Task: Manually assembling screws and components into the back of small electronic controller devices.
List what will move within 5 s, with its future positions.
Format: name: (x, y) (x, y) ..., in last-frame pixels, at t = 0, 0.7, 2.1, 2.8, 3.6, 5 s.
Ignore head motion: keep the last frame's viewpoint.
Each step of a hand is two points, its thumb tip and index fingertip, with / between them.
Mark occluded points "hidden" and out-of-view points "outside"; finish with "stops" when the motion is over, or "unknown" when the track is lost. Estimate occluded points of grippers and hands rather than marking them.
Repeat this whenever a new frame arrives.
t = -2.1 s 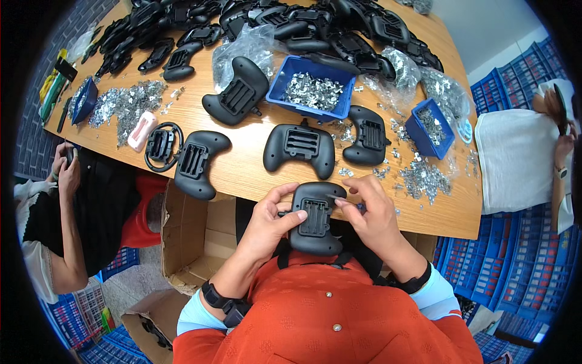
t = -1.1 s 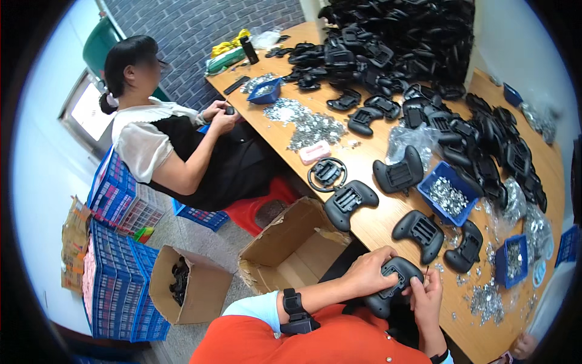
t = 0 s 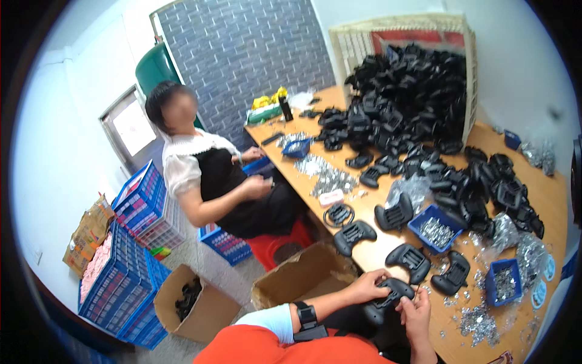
black controller back shell: (387, 299) (388, 292) (390, 289) (388, 291) (389, 294) (383, 269)
small screwdriver: (417, 293) hidden hidden hidden (427, 287) (420, 271)
left hand: (387, 291)/(391, 279) (390, 281)/(391, 271) (392, 282)/(391, 270) (391, 281)/(391, 270) (388, 285)/(391, 270) (383, 252)/(400, 263)
right hand: (403, 299)/(410, 290) (404, 290)/(409, 284) (406, 288)/(410, 283) (405, 290)/(410, 283) (413, 289)/(412, 283) (404, 276)/(426, 254)

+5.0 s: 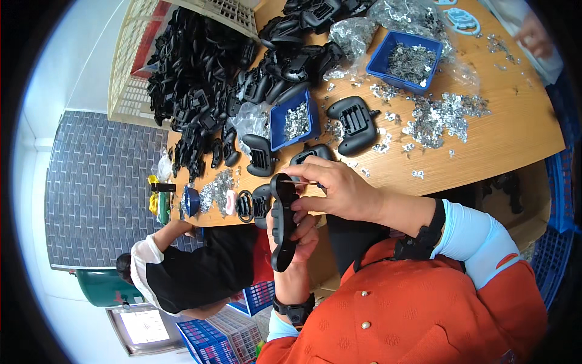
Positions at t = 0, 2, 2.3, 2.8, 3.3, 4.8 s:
black controller back shell: (282, 222) (295, 212) (304, 216) (327, 211) (341, 203) (333, 200)
small screwdriver: (305, 183) (315, 181) (318, 191) (397, 156) (392, 155) (379, 177)
left hand: (272, 207)/(293, 194) (287, 201)/(310, 188) (296, 203)/(314, 200) (312, 213)/(312, 196) (336, 206)/(326, 190) (323, 211)/(314, 190)
right hand: (299, 205)/(286, 170) (310, 198)/(303, 170) (316, 197)/(309, 171) (393, 159)/(393, 150) (381, 157)/(381, 151) (380, 178)/(383, 169)

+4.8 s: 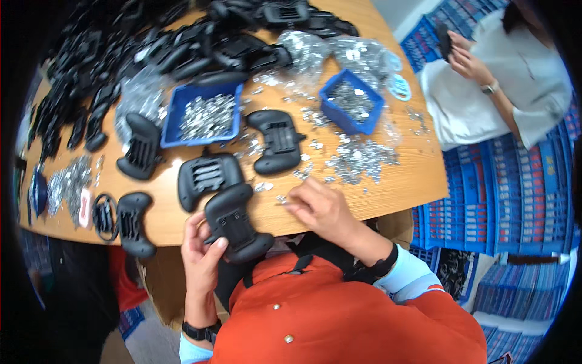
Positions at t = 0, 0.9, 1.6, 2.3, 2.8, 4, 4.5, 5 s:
small screwdriver: (293, 204) (363, 193) (355, 211) (366, 200) (302, 233) (353, 208) (330, 246) (337, 216)
small metal battery contact: hidden hidden hidden (348, 199) (277, 240) (336, 205) (330, 222) hidden
left hand: (225, 239)/(207, 209) (221, 237)/(202, 209) (222, 239)/(203, 210) (223, 237)/(203, 209) (232, 237)/(213, 208) (230, 236)/(214, 209) (230, 235)/(213, 208) (233, 230)/(220, 204)
right hand: (293, 205)/(298, 197) (359, 192)/(362, 188) (351, 208)/(358, 202) (352, 207)/(359, 198) (291, 238)/(289, 232) (345, 205)/(345, 194) (336, 230)/(334, 221) (323, 218)/(323, 213)

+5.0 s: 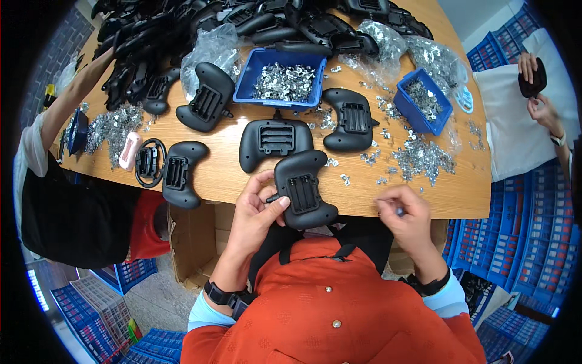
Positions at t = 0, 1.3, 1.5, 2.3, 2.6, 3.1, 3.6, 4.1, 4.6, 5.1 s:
small screwdriver: (393, 207) (322, 227) (311, 231) (326, 224) (320, 224) (315, 230) (314, 221) (324, 216) (315, 224) (357, 196)
left hand: (288, 198)/(279, 170) (292, 206)/(282, 174) (292, 206)/(282, 175) (292, 206)/(282, 175) (292, 206)/(281, 174) (291, 206)/(280, 174) (291, 205)/(279, 173) (291, 202)/(280, 172) (290, 202)/(278, 172) (281, 204)/(267, 172)
right hand: (379, 206)/(380, 201) (315, 222)/(312, 216) (315, 223)/(310, 217) (311, 219)/(310, 211) (310, 215)/(311, 207) (313, 221)/(312, 212) (312, 217)/(312, 211) (318, 210)/(317, 202) (323, 213)/(320, 204) (349, 197)/(351, 196)

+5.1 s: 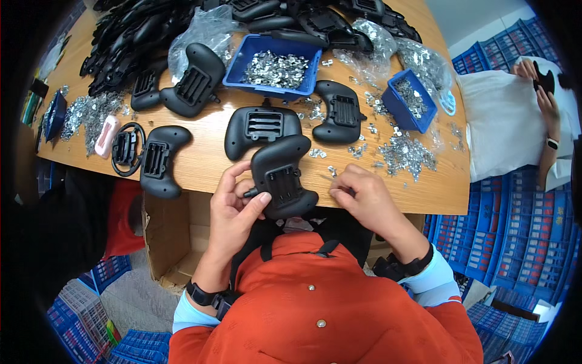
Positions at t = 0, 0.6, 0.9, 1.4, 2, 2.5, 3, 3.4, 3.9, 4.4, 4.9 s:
black controller back shell: (281, 179) (282, 178) (297, 180) stops
small screwdriver: (344, 189) (325, 233) (322, 254) (312, 244) (299, 232) (306, 220) (292, 224) (307, 218) (295, 229) (304, 228) (305, 221)
small metal battery contact: hidden hidden (310, 216) (301, 211) (298, 209) (296, 206) (295, 204) (296, 205) (296, 204) hidden hidden
left hand: (268, 195)/(253, 162) (268, 193)/(253, 161) (283, 197)/(270, 163) (287, 198)/(274, 163) stops
right hand: (336, 190)/(338, 188) (336, 216)/(334, 205) (320, 221)/(317, 212) (312, 217)/(307, 207) (310, 215)/(307, 208) (307, 214)/(306, 207) (304, 215)/(305, 208) (305, 210)/(307, 203) (304, 216)/(305, 206) (305, 212)/(304, 206) (304, 208)/(303, 202)

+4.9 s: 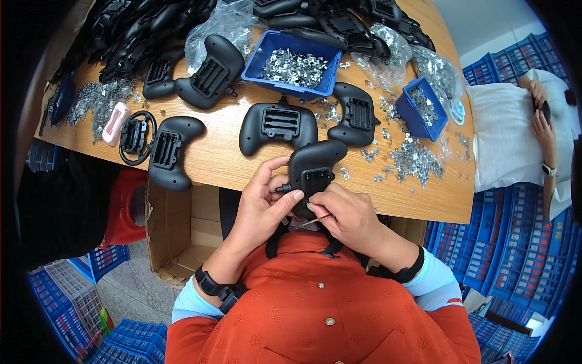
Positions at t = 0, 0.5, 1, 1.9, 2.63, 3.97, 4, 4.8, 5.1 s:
black controller back shell: (314, 180) (307, 178) (309, 176) (320, 178) (304, 178) (302, 177) (302, 177) (311, 177) (310, 176)
small screwdriver: (316, 220) (416, 196) (390, 190) (393, 186) (375, 195) (399, 180) (401, 182) (355, 212) (341, 204)
small metal battery contact: hidden hidden hidden hidden hidden (385, 182) (385, 182) (336, 205) (322, 204)
left hand: (301, 194)/(289, 160) (292, 192)/(280, 158) (294, 190)/(279, 156) (306, 190)/(297, 157) (290, 190)/(276, 157) (287, 188)/(273, 156) (286, 188)/(273, 156) (296, 191)/(283, 157) (297, 192)/(284, 159)
right hand: (315, 208)/(315, 201) (402, 191)/(406, 184) (396, 193)/(398, 185) (391, 183)/(391, 181) (377, 191)/(381, 182) (390, 182)/(392, 180) (392, 184)/(394, 180) (346, 206)/(346, 201) (332, 205)/(332, 199)

